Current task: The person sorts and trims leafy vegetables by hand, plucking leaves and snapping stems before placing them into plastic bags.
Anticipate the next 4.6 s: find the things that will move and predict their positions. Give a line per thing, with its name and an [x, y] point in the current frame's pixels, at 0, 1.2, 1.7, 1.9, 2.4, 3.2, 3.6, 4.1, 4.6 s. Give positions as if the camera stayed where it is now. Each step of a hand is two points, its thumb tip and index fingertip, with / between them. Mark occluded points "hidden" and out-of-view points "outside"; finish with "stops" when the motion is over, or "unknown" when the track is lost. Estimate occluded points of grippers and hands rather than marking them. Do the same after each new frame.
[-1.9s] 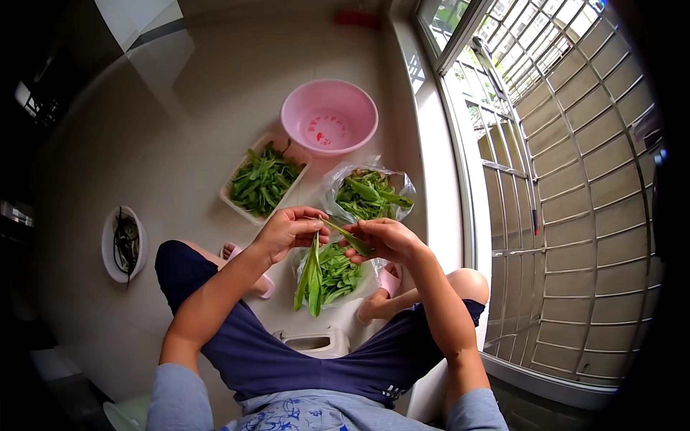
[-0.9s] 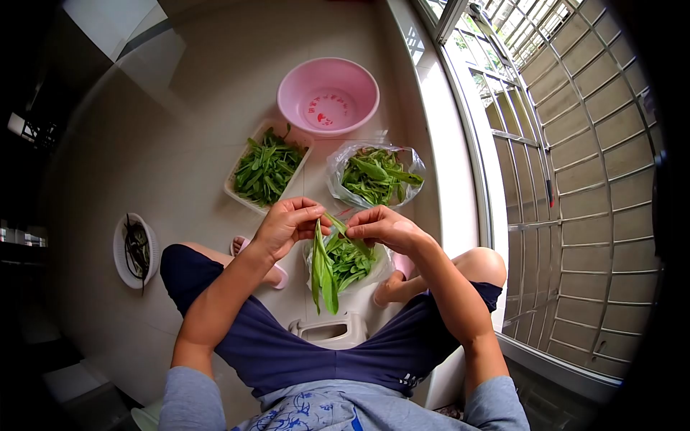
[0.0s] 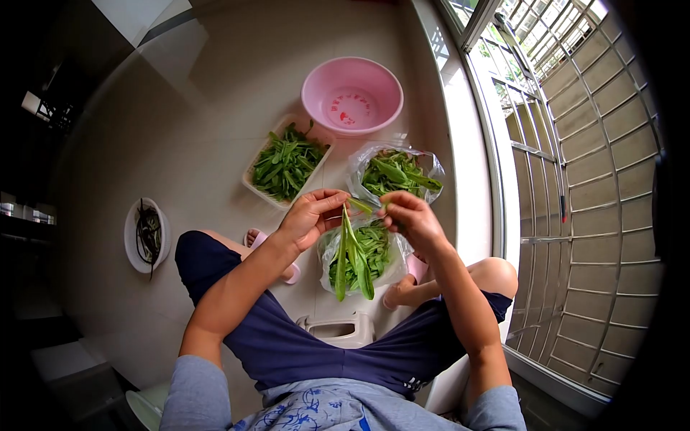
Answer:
leafy green vegetable sprig: [350, 239] [359, 240] [365, 237] [366, 238] [363, 247] [383, 239] [411, 230] [424, 217] [348, 214]
left hand: [340, 195]/[345, 196] [338, 194]/[343, 192] [348, 202]/[349, 206] [349, 208]/[350, 209] [352, 222]/[353, 225] [362, 220]/[362, 220] [403, 208]/[403, 208] [393, 153]/[378, 136] [250, 133]/[254, 118]
right hand: [390, 207]/[383, 204] [371, 214]/[367, 222] [361, 228]/[360, 231] [362, 229]/[362, 233] [365, 241]/[364, 247] [370, 223]/[362, 225] [403, 216]/[398, 220] [435, 187]/[427, 190] [348, 183]/[344, 182]

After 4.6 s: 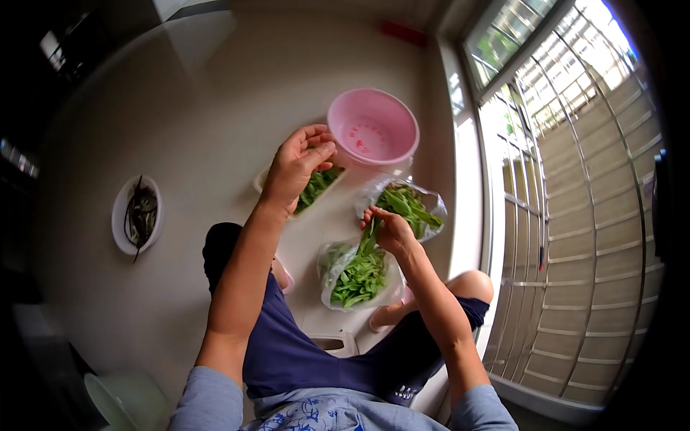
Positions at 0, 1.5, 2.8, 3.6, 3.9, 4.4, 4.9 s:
long-leafed green vegetable sprig: hidden hidden [389, 279] [379, 260] [378, 256] [381, 241] [384, 240]
left hand: [329, 143]/[326, 130] [373, 235]/[359, 214] [391, 250]/[389, 241] [384, 242]/[379, 243] [386, 235]/[378, 237] [371, 219]/[365, 221] [373, 217]/[365, 218]
right hand: [375, 207]/[370, 205] [356, 282]/[350, 273] [391, 263]/[391, 267] [397, 269]/[393, 262] [398, 272]/[391, 252] [418, 263]/[408, 247] [423, 266]/[418, 251]

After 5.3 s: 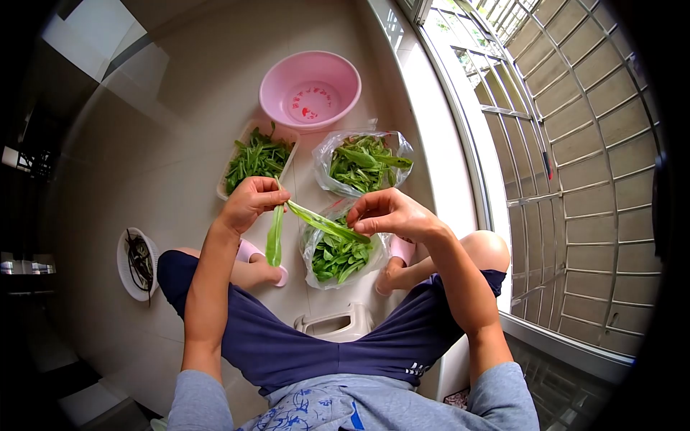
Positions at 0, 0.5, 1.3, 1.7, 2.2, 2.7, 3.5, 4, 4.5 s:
long-leafed green vegetable sprig: [306, 218] [318, 232] [316, 229] [314, 231] [323, 223] [326, 220] [357, 207] [393, 203] [338, 216]
left hand: [286, 194]/[285, 197] [312, 212]/[310, 214] [309, 210]/[310, 210] [303, 202]/[304, 201] [306, 200]/[310, 196] [306, 188]/[305, 183] [324, 174]/[320, 173] [344, 137]/[341, 137] [179, 150]/[192, 143]
right hand: [358, 230]/[353, 223] [330, 220]/[328, 222] [329, 206]/[324, 209] [325, 205]/[319, 217] [326, 212]/[324, 214] [328, 199]/[327, 209] [361, 186]/[359, 192] [392, 177]/[387, 181] [326, 196]/[326, 199]

